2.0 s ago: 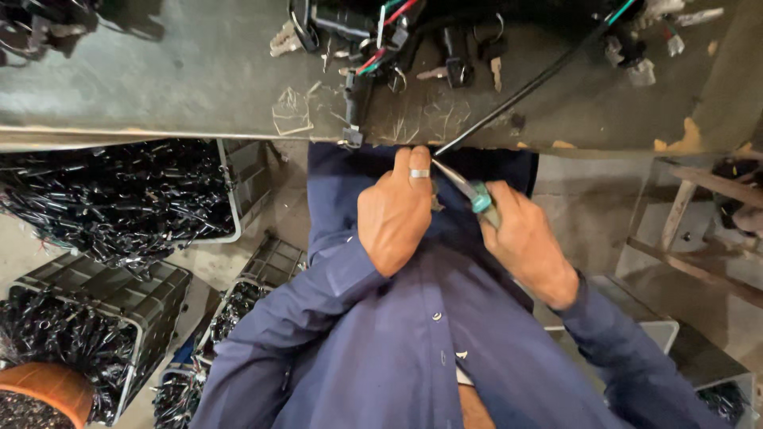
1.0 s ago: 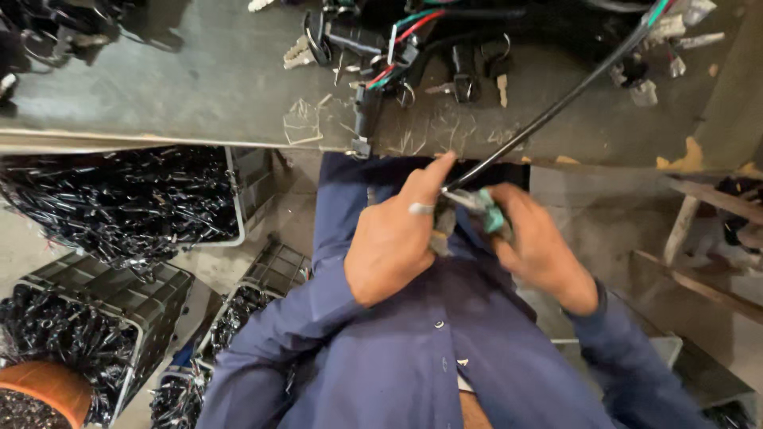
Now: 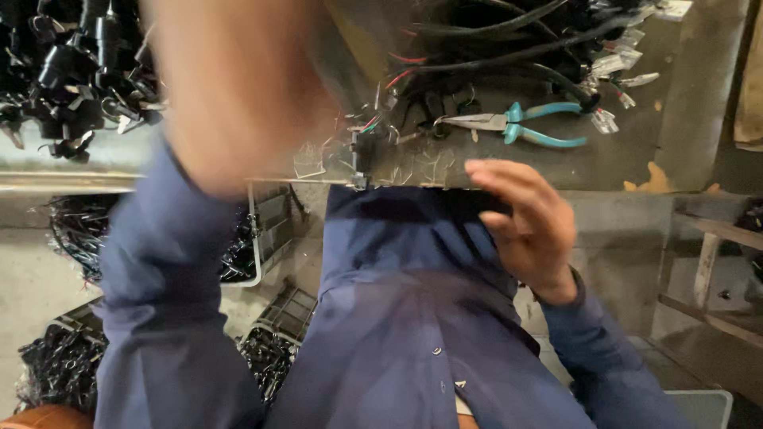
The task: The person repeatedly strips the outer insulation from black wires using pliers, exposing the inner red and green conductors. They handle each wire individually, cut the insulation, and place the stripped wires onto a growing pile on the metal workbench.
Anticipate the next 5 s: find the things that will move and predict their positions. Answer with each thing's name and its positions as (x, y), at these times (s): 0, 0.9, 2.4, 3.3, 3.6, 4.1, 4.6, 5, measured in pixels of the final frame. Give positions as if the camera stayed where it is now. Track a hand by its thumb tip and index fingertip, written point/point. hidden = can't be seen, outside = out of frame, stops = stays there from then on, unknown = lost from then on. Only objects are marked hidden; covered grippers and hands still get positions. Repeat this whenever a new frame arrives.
key switch with black cable: hidden (594, 240) (561, 164) (570, 202) (554, 213) (521, 172) (487, 153) (551, 184)
left hand: (354, 63)/(368, 33) (488, 273)/(504, 250) (469, 229)/(470, 215) (463, 236)/(467, 202) (468, 244)/(476, 211) (459, 234)/(443, 201) (452, 232)/(450, 197) (500, 243)/(499, 212)
right hand: (499, 201)/(499, 174) outside (509, 201)/(512, 180) (495, 221)/(504, 208) (476, 229)/(485, 215) (491, 218)/(473, 207) (449, 256)/(444, 225) (495, 248)/(490, 234)

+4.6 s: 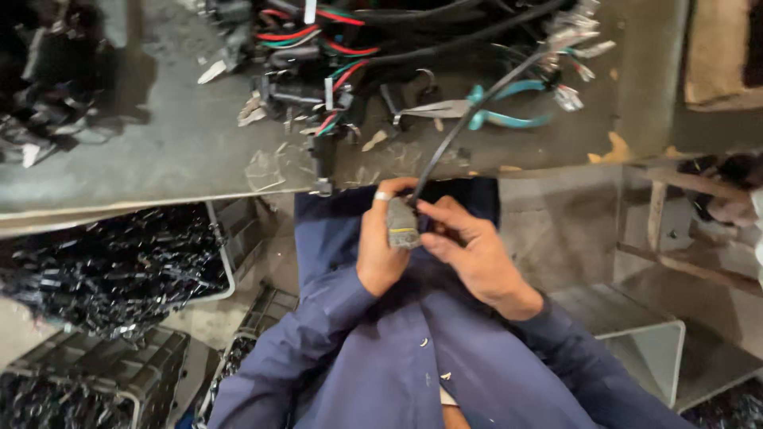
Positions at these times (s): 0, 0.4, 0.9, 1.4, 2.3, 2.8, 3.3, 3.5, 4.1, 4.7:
teal-handled long-nose pliers: (476, 108) (476, 108) (514, 152) (471, 231) (465, 210) (452, 217) (437, 230) (454, 240) (501, 99) (523, 90)
key switch with black cable: (453, 133) (512, 168) (450, 123) (506, 209) (447, 132) (450, 139) (458, 148) (447, 157) (25, 53) outside
left hand: (427, 220)/(420, 184) (477, 231)/(472, 198) (413, 203)/(408, 156) (444, 235)/(449, 200) (423, 218)/(415, 206) (399, 221)/(393, 200) (385, 231)/(382, 194) (417, 258)/(427, 220) (85, 109)/outside (364, 173)/(381, 137)
right hand: (426, 246)/(417, 214) (473, 239)/(465, 222) (503, 168)/(538, 139) (483, 239)/(473, 204) (487, 234)/(470, 196) (461, 230)/(456, 211) (443, 246)/(440, 217) (445, 239)/(437, 213) (503, 143)/(528, 95) (523, 185)/(481, 122)

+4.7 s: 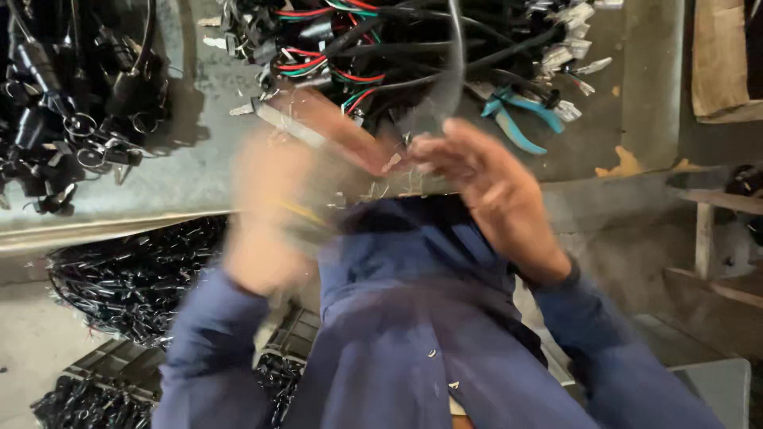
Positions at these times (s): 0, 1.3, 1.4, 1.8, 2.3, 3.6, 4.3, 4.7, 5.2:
teal-handled long-nose pliers: (503, 107) (503, 107) (503, 107) (503, 107) (503, 107) (503, 107) (503, 107) (527, 222) (487, 241)
key switch with black cable: (435, 105) (546, 241) (548, 223) (540, 192) (523, 209) (476, 148) (467, 141) (455, 126) (532, 221)
left hand: (354, 186)/(369, 154) (462, 262)/(464, 242) (454, 254)/(456, 240) (458, 250)/(460, 233) (445, 248)/(446, 208) (439, 235)/(433, 200) (438, 213)/(432, 183) (409, 198)/(418, 174) (450, 271)/(463, 222)
right hand: (500, 195)/(465, 138) (676, 149)/(601, 158) (652, 168)/(586, 193) (469, 235)/(459, 205) (462, 234)/(474, 200) (441, 266)/(432, 227) (490, 159)/(520, 126) (500, 255)/(504, 239) (479, 235)/(478, 212)

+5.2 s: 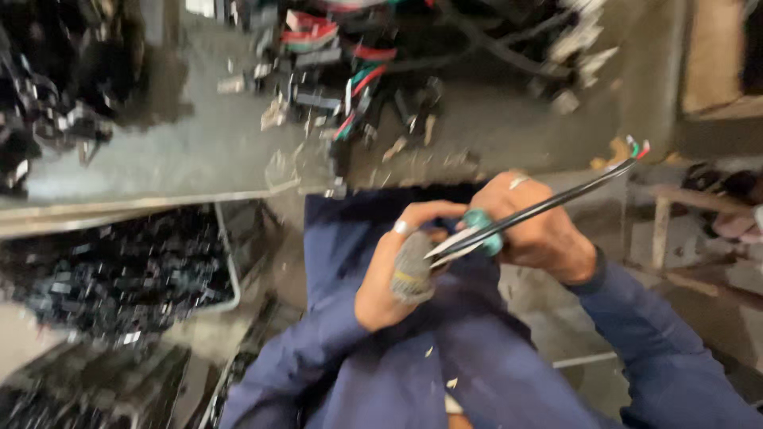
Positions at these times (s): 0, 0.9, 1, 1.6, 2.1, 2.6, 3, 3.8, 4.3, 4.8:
teal-handled long-nose pliers: (479, 235) (467, 220) (462, 220) (450, 234) (453, 238) (456, 231) (473, 245) (495, 109) stops
key switch with black cable: (525, 214) (458, 137) (455, 139) (460, 150) (470, 162) (475, 150) (344, 121) hidden hidden hidden
key switch with black cable: hidden hidden hidden hidden hidden hidden hidden (395, 129) (503, 277) (461, 266)
left hand: (444, 265)/(457, 216) (430, 227)/(420, 211) (422, 229)/(411, 206) (391, 232)/(390, 196) (429, 259)/(433, 219) (404, 248)/(397, 181) (311, 268)/(294, 224) (365, 232)/(366, 155) (435, 232)/(452, 235) (435, 279)/(439, 265)
right hand: (469, 229)/(470, 206) (487, 242)/(462, 203) (484, 238)/(461, 201) (449, 250)/(450, 226) (444, 247)/(438, 224) (458, 243)/(449, 215) (462, 235)/(460, 215) (507, 188)/(453, 112) (730, 249)/(648, 302) (502, 249)/(467, 189)

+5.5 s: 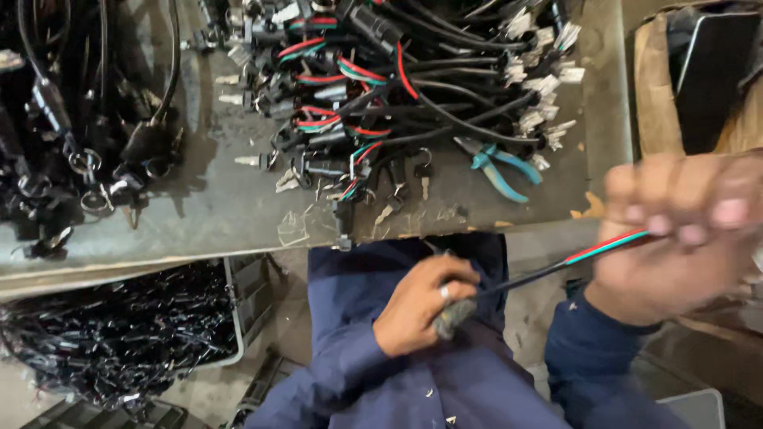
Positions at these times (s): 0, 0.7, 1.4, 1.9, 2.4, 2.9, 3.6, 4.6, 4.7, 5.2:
teal-handled long-nose pliers: (489, 160) (489, 160) (489, 160) (489, 160) (489, 160) (489, 160) (472, 207) (467, 281) (462, 280) (474, 264)
key switch with black cable: (542, 273) (530, 207) (509, 249) (455, 187) (457, 172) (459, 167) (440, 159) (472, 188) (481, 189) (518, 214)
left hand: (467, 310)/(477, 286) (462, 275)/(457, 244) (436, 273)/(447, 229) (426, 240)/(422, 225) (449, 249)/(443, 217) (458, 250)/(438, 211) (407, 220)/(403, 206) (420, 253)/(423, 221) (423, 260)/(423, 215) (438, 297)/(443, 231)
right hand: (761, 197)/(704, 227) (479, 243)/(475, 226) (460, 260)/(468, 248) (448, 260)/(443, 229) (455, 258)/(452, 239) (490, 210)/(495, 206) (465, 221)/(488, 195) (450, 297)/(445, 273) (443, 295)/(440, 262) (455, 260)/(467, 245)

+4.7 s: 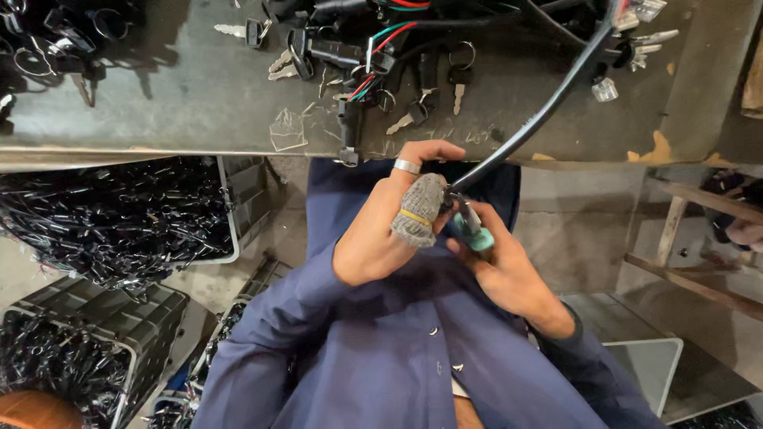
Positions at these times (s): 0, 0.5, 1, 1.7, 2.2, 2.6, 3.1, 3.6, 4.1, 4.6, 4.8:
teal-handled long-nose pliers: (476, 231) (496, 215) (501, 207) (481, 208) (479, 209) (484, 216) (533, 70) stops
key switch with black cable: (531, 125) (574, 162) (514, 130) (513, 120) (520, 122) (490, 103) outside hidden hidden hidden hidden
key switch with black cable: (551, 21) (551, 21) (551, 21) (551, 21) (551, 21) (551, 21) (551, 21) (551, 21) (546, 152) (555, 246) (567, 230)
left hand: (442, 206)/(451, 151) (455, 250)/(475, 174) (455, 212)/(451, 177) (427, 207)/(431, 167) (436, 207)/(441, 164) (440, 239)/(431, 182) (51, 1)/outside outside (467, 209)/(481, 178) (507, 284)/(527, 256) (475, 261)/(489, 241)
right hand: (452, 245)/(454, 209) (475, 208)/(492, 193) (512, 223)/(504, 192) (485, 220)/(493, 205) (481, 225)/(479, 204) (487, 233)/(478, 203) outside outside outside/(689, 128) outside/(711, 254) outside

